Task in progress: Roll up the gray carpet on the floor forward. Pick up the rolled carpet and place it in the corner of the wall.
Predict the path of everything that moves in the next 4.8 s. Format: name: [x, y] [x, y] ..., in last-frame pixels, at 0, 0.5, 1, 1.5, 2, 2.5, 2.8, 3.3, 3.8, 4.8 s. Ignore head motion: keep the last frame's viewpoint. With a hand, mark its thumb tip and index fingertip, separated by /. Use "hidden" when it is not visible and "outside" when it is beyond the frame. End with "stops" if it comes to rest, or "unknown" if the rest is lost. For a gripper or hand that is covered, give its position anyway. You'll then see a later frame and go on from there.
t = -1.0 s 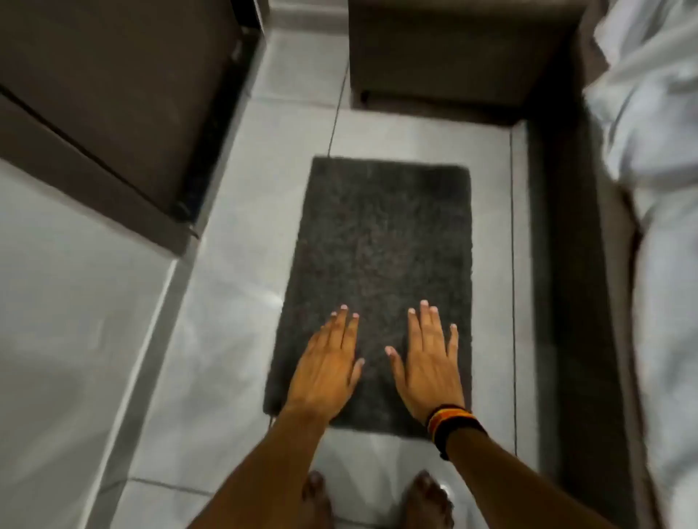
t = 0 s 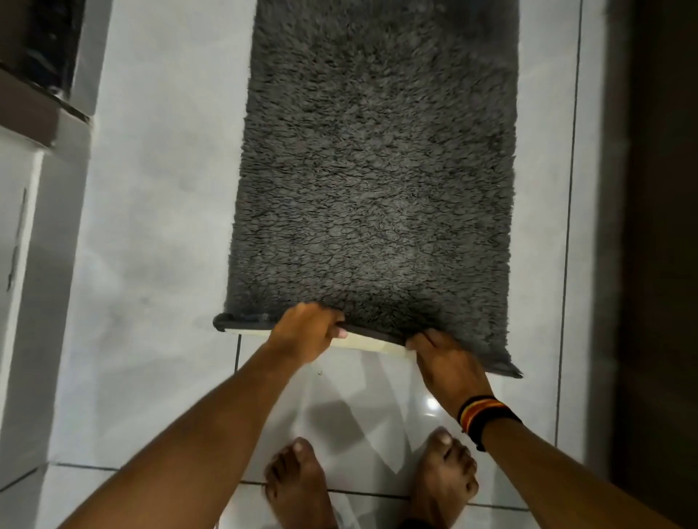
gray shaggy carpet with cream backing: [376, 164] [378, 160] [371, 139] [376, 107] [386, 48] [386, 3] outside outside outside outside
left hand: [344, 327]/[338, 324] [334, 328]/[328, 308] [347, 308]/[344, 274] [354, 232]/[352, 191] [380, 164]/[368, 127] [402, 89]/[385, 65] [409, 14]/outside outside outside outside
right hand: [424, 359]/[415, 346] [427, 325]/[403, 308] [386, 306]/[403, 263] [376, 279]/[403, 235] [397, 202]/[411, 145] [413, 77]/[432, 28] [421, 83]/[437, 20] outside outside outside

